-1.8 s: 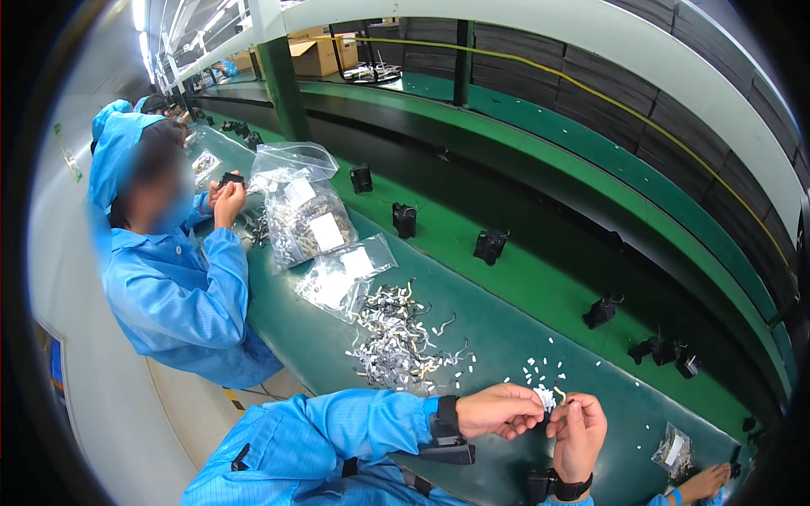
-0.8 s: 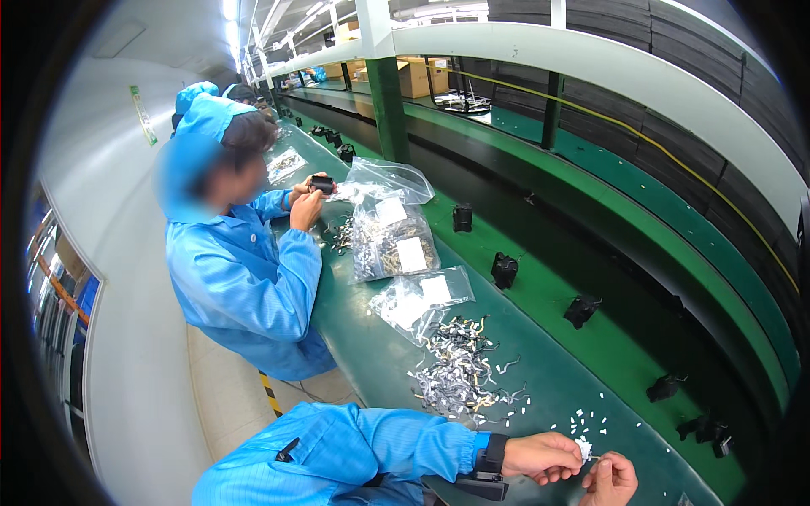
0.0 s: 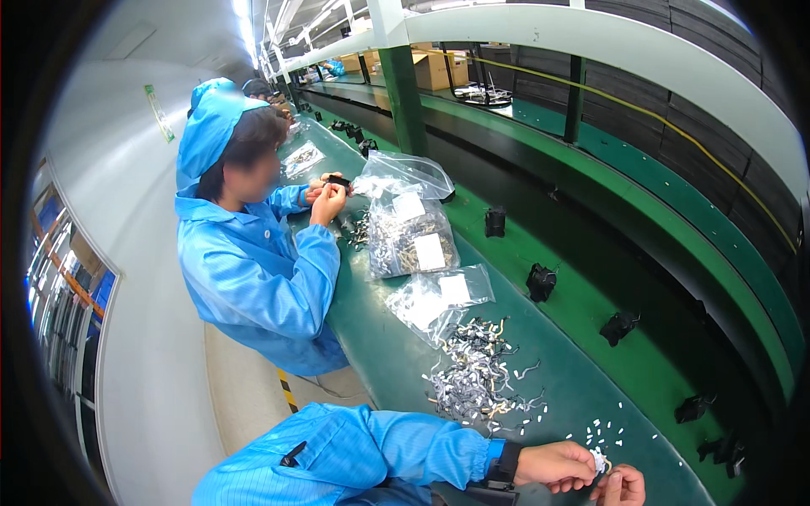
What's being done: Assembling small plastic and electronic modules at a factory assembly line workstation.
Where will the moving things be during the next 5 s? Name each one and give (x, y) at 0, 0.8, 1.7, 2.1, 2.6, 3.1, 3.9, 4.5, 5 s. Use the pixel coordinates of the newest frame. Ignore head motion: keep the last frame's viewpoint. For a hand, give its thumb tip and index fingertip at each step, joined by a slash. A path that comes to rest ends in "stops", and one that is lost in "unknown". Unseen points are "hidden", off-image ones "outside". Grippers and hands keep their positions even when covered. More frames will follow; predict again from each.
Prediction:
small flex ribbon cable: (607, 466) (610, 458) (643, 437) (629, 449) (620, 460) (617, 461) (618, 458) (619, 457) (627, 457)
left hand: (592, 474)/(585, 483) (599, 467)/(594, 475) (596, 468)/(592, 474) (586, 484)/(581, 490) (579, 481)/(577, 485) (583, 479)/(577, 487) (585, 477)/(577, 486) (585, 482)/(576, 489) (580, 488)/(578, 490)
right hand: (616, 474)/(616, 470) (620, 467)/(618, 464) (657, 455)/(656, 447) (637, 459)/(636, 458) (631, 457)/(631, 450) (627, 460)/(627, 456) (627, 457)/(626, 454) (630, 456)/(628, 453) (637, 456)/(639, 453)

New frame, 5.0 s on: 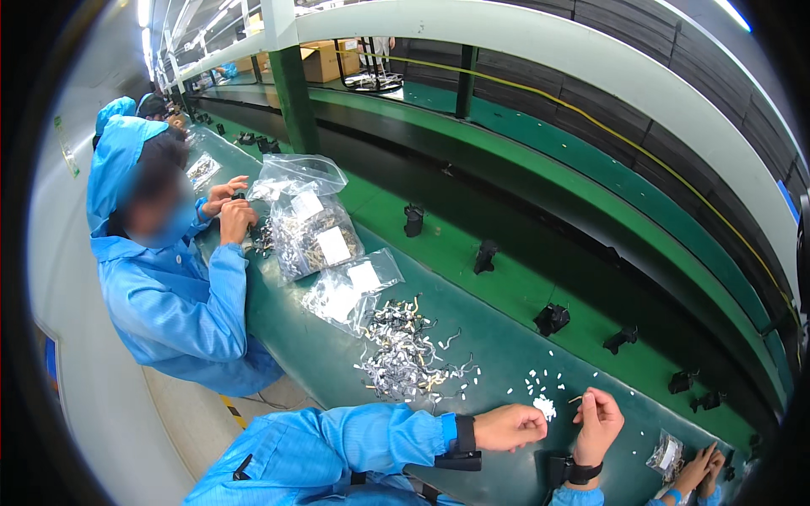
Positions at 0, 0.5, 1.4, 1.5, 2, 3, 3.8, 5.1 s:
small flex ribbon cable: (576, 398) hidden hidden hidden hidden hidden (535, 418) (530, 417)
right hand: (586, 396)/(586, 393) (491, 434)/(496, 421) outside/(454, 484) (447, 505)/(459, 485) (457, 471)/(450, 462) (481, 427)/(472, 418) (545, 407)/(543, 404) (541, 411)/(539, 407)

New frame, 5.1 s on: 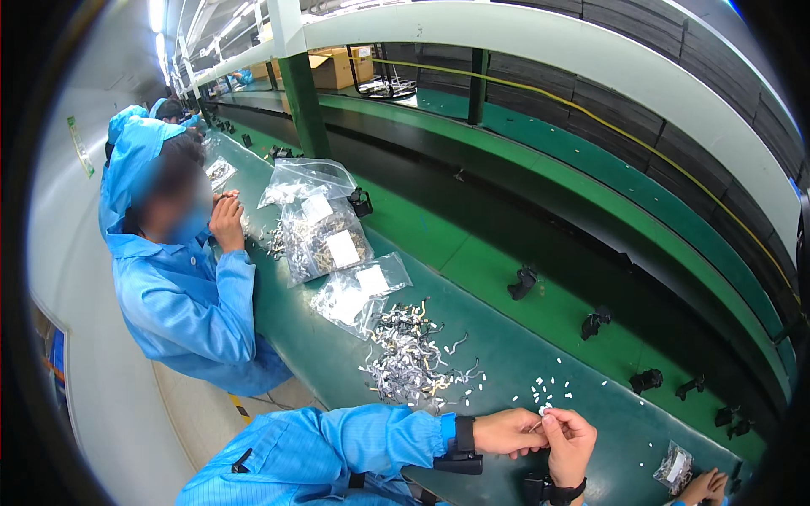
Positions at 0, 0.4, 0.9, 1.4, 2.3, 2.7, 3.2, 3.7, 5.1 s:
right hand: (547, 420)/(546, 416) (546, 420)/(545, 415) (546, 421)/(544, 416) (547, 421)/(546, 416) (546, 420)/(544, 417) (546, 420)/(545, 416) (547, 421)/(545, 416) (546, 420)/(545, 416) (562, 410)/(557, 406)

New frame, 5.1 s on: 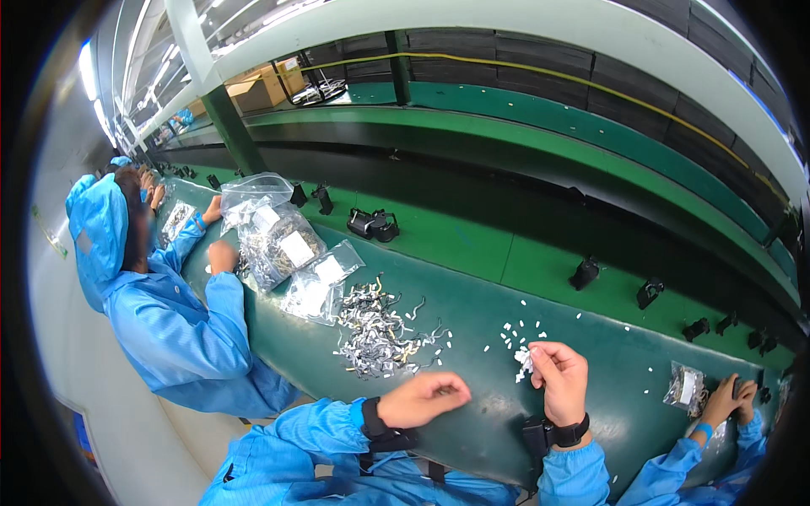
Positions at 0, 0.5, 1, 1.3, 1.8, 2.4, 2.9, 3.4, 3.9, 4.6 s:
small flex ribbon cable: (523, 363) (519, 359) (515, 360) (517, 359) (524, 360) (530, 358) (532, 359) (552, 362) (529, 373) (523, 371)
black plastic module housing: (361, 223) (361, 223) (361, 223) (361, 223) (361, 223) (402, 236) (387, 212) (521, 349) (511, 354) (508, 361)
left hand: (464, 397)/(470, 398) (430, 347)/(437, 344) (443, 336)/(448, 311) (471, 347)/(472, 310) (488, 324)/(490, 305) (411, 244)/(392, 219) (393, 221)/(378, 208) (486, 330)/(525, 347) (490, 339)/(513, 349) (498, 355)/(506, 357)
right hand: (534, 350)/(529, 348) (531, 349)/(525, 345) (530, 349)/(524, 345) (530, 348)/(524, 344) (535, 346)/(530, 343) (538, 345)/(532, 343) (545, 343)/(539, 341) (568, 348)/(564, 338) (538, 369)/(541, 357) (523, 375)/(529, 362)

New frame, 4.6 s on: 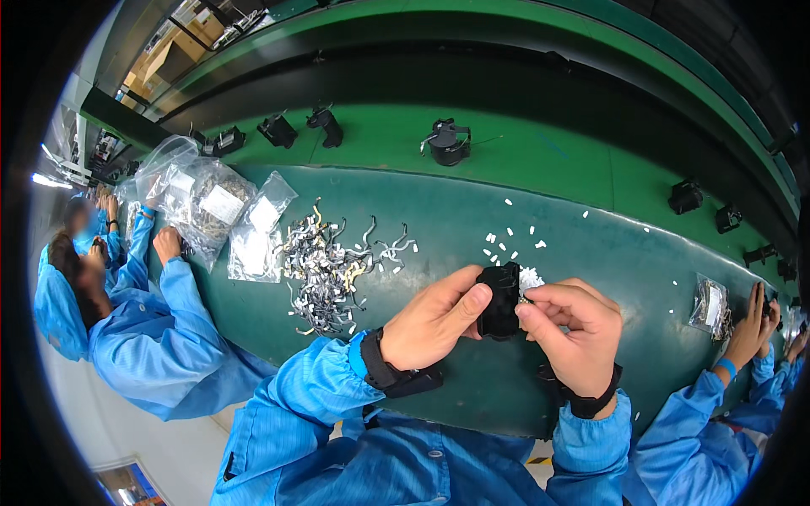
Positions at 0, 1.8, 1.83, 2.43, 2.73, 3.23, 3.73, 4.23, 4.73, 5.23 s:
small flex ribbon cable: (523, 307) (511, 322) (513, 322) (519, 316) (524, 318) (495, 318) (492, 325) (501, 331) (479, 357) (478, 356)
black plastic module housing: (499, 301) (465, 312) (462, 312) (460, 302) (460, 301) (443, 292) (452, 299) (449, 309) (461, 328) (463, 331)
left hand: (484, 289)/(498, 280) (484, 266)/(492, 297) (484, 265)/(496, 297) (477, 256)/(491, 305) (474, 253)/(489, 304) (463, 244)/(485, 301) (475, 252)/(479, 299) (490, 276)/(468, 290) (495, 281)/(488, 315) (491, 283)/(497, 305)
right hand: (523, 313)/(529, 294) (527, 305)/(522, 293) (526, 304)/(521, 293) (512, 329)/(513, 300) (512, 328)/(517, 304) (508, 326)/(506, 302) (506, 333)/(498, 318) (501, 345)/(502, 321) (490, 364)/(487, 342) (499, 357)/(490, 340)

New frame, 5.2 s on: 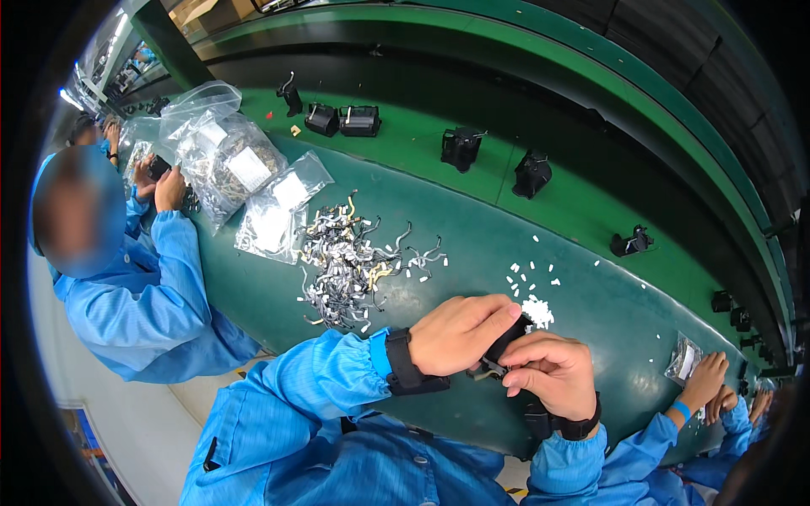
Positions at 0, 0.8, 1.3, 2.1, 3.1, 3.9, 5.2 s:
small flex ribbon cable: (490, 372) (516, 366) (533, 361) hidden (544, 338) (535, 382) hidden
black plastic module housing: (505, 344) (524, 330) (526, 329) (518, 329) (532, 305) (531, 344) (536, 319)
left hand: (516, 307)/(511, 329) (505, 367)/(530, 294) (519, 363)/(532, 284) (517, 345)/(531, 290) (516, 341)/(525, 320) (511, 379)/(509, 373) (510, 345)/(515, 336)
right hand: (508, 376)/(505, 359) (531, 369)/(532, 347) (538, 366)/(540, 349) (522, 362)/(531, 351) (557, 337)/(574, 331) (542, 369)/(555, 349) (548, 333)/(566, 329)

